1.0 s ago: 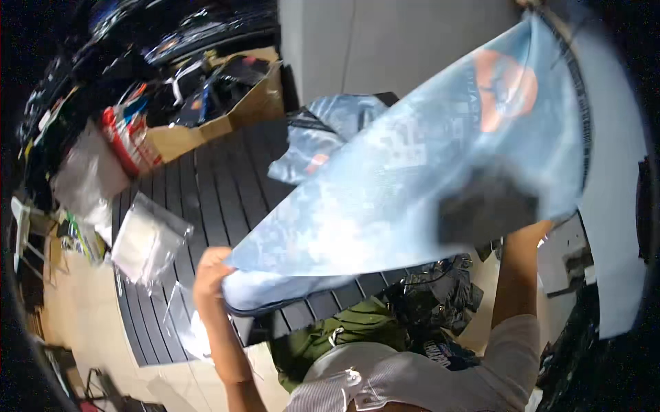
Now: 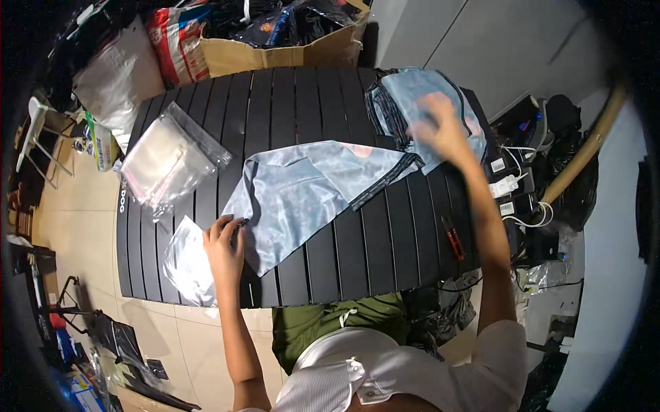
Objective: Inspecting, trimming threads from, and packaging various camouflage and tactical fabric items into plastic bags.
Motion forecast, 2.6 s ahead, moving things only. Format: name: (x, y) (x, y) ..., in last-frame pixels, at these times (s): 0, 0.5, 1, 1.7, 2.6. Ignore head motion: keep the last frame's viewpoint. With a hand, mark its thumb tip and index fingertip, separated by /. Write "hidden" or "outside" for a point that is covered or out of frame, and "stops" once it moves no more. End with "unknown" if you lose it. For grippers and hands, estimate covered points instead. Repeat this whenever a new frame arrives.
light blue camouflage fabric piece with black trim and orange logo: (307, 194) (322, 198) (329, 216) (326, 221) (341, 256)
left hand: (240, 231)/(236, 220) (163, 232)/(165, 219) (223, 234)/(208, 219) (256, 285)/(240, 279) (224, 237)/(218, 227)
right hand: (415, 131)/(421, 103) (472, 165)/(466, 157) (453, 208)/(453, 204) (440, 246)/(453, 247) (462, 196)/(451, 189)

